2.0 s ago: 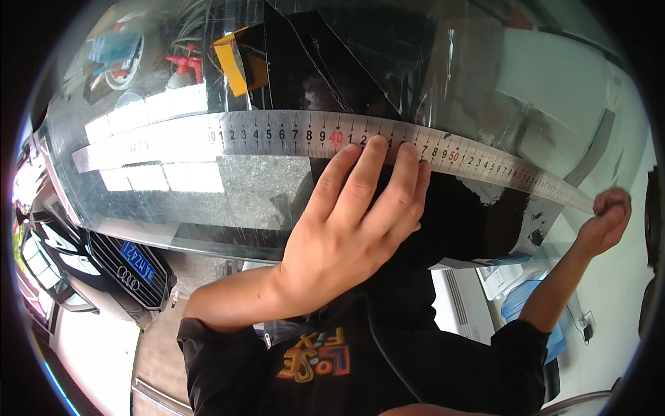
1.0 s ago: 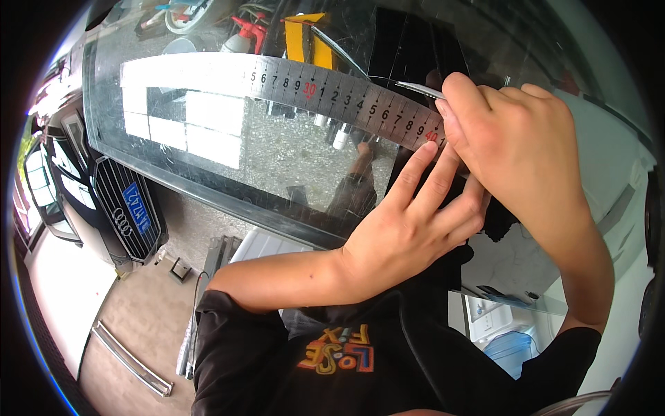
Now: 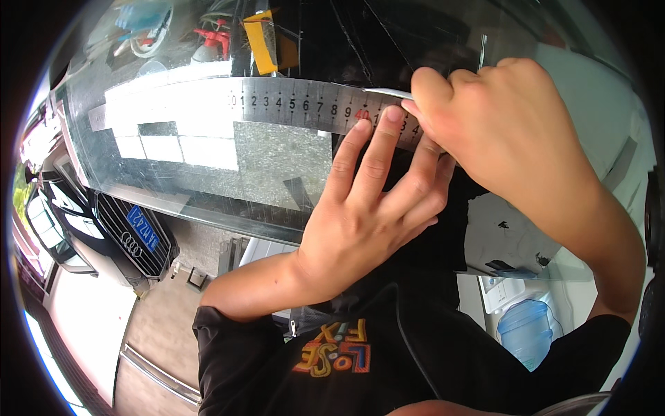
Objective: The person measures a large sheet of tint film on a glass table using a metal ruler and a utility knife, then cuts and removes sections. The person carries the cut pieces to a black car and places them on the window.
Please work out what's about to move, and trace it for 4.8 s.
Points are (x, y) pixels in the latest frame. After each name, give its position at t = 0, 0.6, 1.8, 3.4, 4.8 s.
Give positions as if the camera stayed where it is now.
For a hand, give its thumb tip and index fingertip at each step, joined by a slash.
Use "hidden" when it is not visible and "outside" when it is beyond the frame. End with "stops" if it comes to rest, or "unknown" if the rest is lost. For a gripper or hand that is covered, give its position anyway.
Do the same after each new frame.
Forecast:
long metal ruler: (405, 121) (459, 143) (473, 162) (473, 162) (531, 190)
silver utility knife: (392, 93) (467, 121) outside hidden (591, 255)
wide dark tint film offcut: (353, 44) (353, 44) (353, 37) outside hidden
left hand: (417, 208)/(440, 164) (407, 205)/(427, 156) (344, 246)/(345, 229) (275, 205)/(269, 187) (447, 169)/(457, 120)
right hand: (403, 106)/(454, 110) (488, 131)/(516, 138) (389, 74)/(404, 6) unknown

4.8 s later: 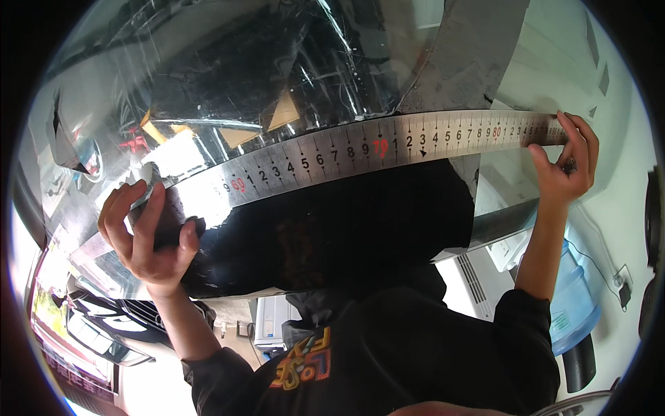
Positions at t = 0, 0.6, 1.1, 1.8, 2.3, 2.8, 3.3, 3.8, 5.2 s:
long metal ruler: (301, 163) (300, 163) (268, 168) (276, 167) (288, 163) (276, 166) (242, 178) (223, 210) (308, 190)
silver utility knife: (569, 166) (568, 165) (602, 151) (430, 107) (440, 108) (520, 109) outside outside (531, 150)
long dark tint film strip: (468, 57) (468, 57) (468, 57) (468, 57) (468, 57) (468, 57) (468, 57) (471, 30) hidden
left hand: (190, 217)/(159, 186) (188, 215)/(156, 186) (242, 235)/(227, 206) (439, 193)/(439, 161) (444, 195)/(436, 156) (431, 206)/(429, 154) (432, 229)/(452, 174) (367, 313)/(364, 301) (99, 240)/(92, 233)
right hand: (526, 137)/(560, 114) (522, 138)/(560, 111) (593, 155)/(574, 132) (462, 107)/(488, 104) (466, 113)/(500, 103) (533, 115)/(551, 108) (474, 25)/outside (482, 6)/outside (526, 169)/(545, 150)

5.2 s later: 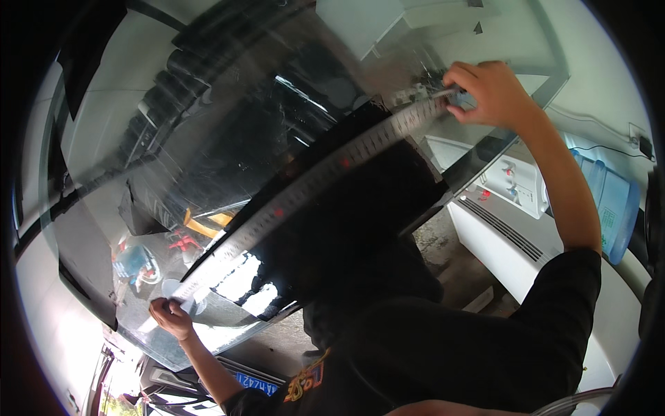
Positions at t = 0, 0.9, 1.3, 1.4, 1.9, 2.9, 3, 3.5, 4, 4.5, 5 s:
long metal ruler: (296, 198) (414, 203) (421, 188) (419, 186) (413, 173) (391, 157) stops
silver utility knife: (447, 93) (494, 288) (505, 276) (503, 278) (519, 224) (429, 205) stops
left hand: (170, 302)/(162, 301) (313, 86)/(293, 66) (322, 75)/(307, 58) (322, 73)/(308, 56) (329, 65)/(325, 18) (340, 145)/(332, 109) (342, 143)/(333, 107) (346, 139)/(338, 101) (344, 139)/(336, 102) (337, 140)/(330, 104) (337, 141)/(330, 106)
right hand: (456, 108)/(454, 84) (478, 293)/(492, 283) (491, 282)/(501, 274) (490, 282)/(500, 274) (500, 228)/(501, 214) (406, 205)/(416, 159) (406, 207)/(415, 160) (409, 205)/(418, 160) (410, 204)/(419, 161) (408, 200)/(412, 159) (409, 200)/(414, 158)

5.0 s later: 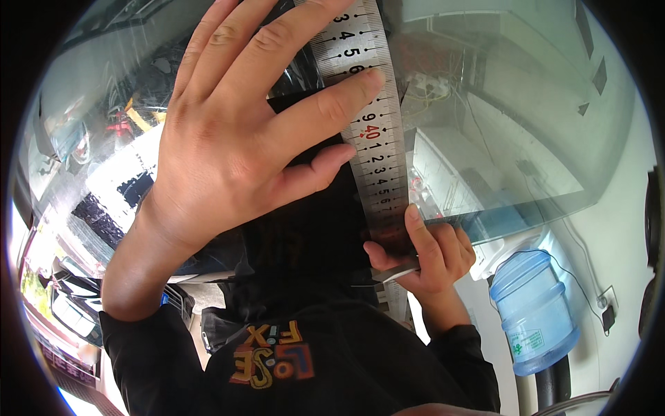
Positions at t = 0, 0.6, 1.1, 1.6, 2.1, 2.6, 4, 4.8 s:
long metal ruler: (384, 206) (385, 207) (397, 229) (394, 218) (391, 218) (395, 213) (507, 94) (222, 364)
silver utility knife: (395, 274) (395, 270) (470, 134) (422, 116) (416, 122) (416, 167) (511, 234) (317, 408)
left hand: (324, 124)/(350, 68) (316, 132)/(356, 80) (342, 173)/(382, 111) (347, 169)/(385, 110) (344, 167)/(384, 110) (346, 162)/(381, 105) (445, 173)/(493, 145) (208, 344)/(194, 353)
right hand: (372, 239)/(412, 202) (371, 237)/(411, 201) (459, 168)/(469, 181) (423, 152)/(442, 178) (414, 156)/(436, 181) (414, 190)/(436, 210) (475, 248)/(494, 242) (325, 388)/outside

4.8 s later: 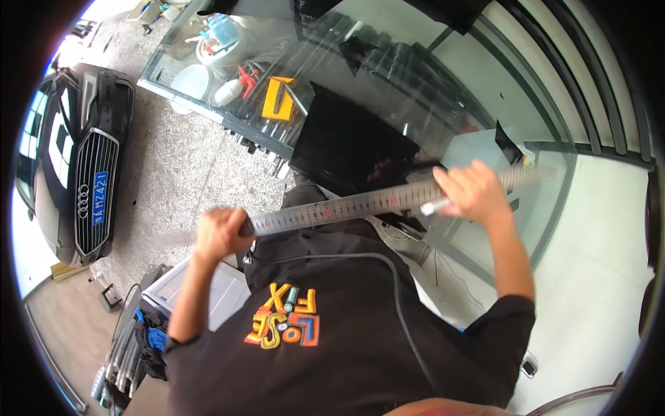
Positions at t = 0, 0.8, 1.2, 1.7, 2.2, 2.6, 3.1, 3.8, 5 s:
long metal ruler: (353, 207) (319, 150) (320, 137) (323, 138) (318, 133) (322, 125) (320, 124) (320, 124) (315, 128)
silver utility knife: (436, 206) (355, 81) (355, 68) (348, 108) (333, 167) (335, 157) (332, 155) (332, 156) (303, 103)
left hand: (254, 231)/(240, 223) (309, 231)/(292, 230) (313, 210)/(296, 210) (311, 194)/(287, 185) (325, 158)/(309, 159) (316, 157)/(315, 136) (317, 150)/(314, 137) (316, 152)/(314, 138) (303, 113)/(296, 115)
right hand: (437, 204)/(440, 171) (357, 88)/(336, 71) (353, 76)/(339, 58) (339, 109)/(328, 127) (334, 115)/(327, 90) (338, 113)/(328, 88) (337, 113)/(329, 89) (339, 114)/(331, 91) (336, 124)/(326, 105)

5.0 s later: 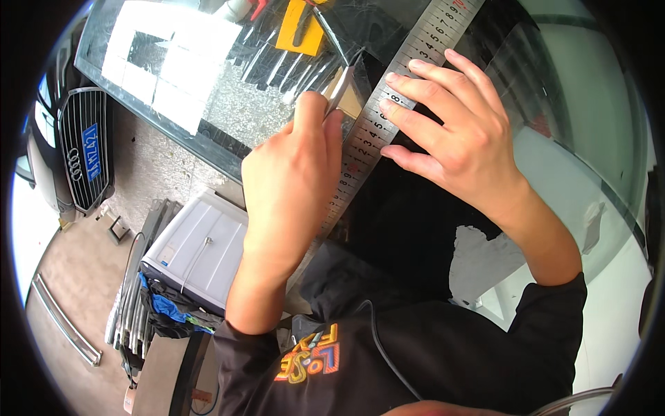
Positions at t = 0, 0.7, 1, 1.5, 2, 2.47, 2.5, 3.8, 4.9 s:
long metal ruler: (359, 156) (371, 139) (373, 139) (368, 147) (352, 159) (343, 124) (340, 126) (223, 23) (223, 23)
silver utility knife: (338, 89) (365, 93) (368, 95) (359, 113) (337, 141) (278, 227) (275, 228) (122, 130) (344, 79)
small dark tint film scrap: (371, 71) (371, 71) (371, 71) (371, 71) (371, 71) hidden hidden hidden (307, 51)
left hand: (335, 116)/(319, 122) (360, 118)/(334, 140) (362, 118)/(336, 141) (355, 135)/(328, 157) (328, 171)/(307, 187) (295, 251)/(268, 229) (290, 251)/(264, 231) (137, 134)/(127, 108) (309, 88)/(313, 73)
right hand: (405, 147)/(396, 107) (402, 143)/(393, 107) (401, 140)/(389, 103) (402, 137)/(391, 102) (396, 136)/(394, 102) (384, 124)/(383, 90) (388, 129)/(390, 96) (391, 76)/(406, 65) (378, 132)/(388, 89)

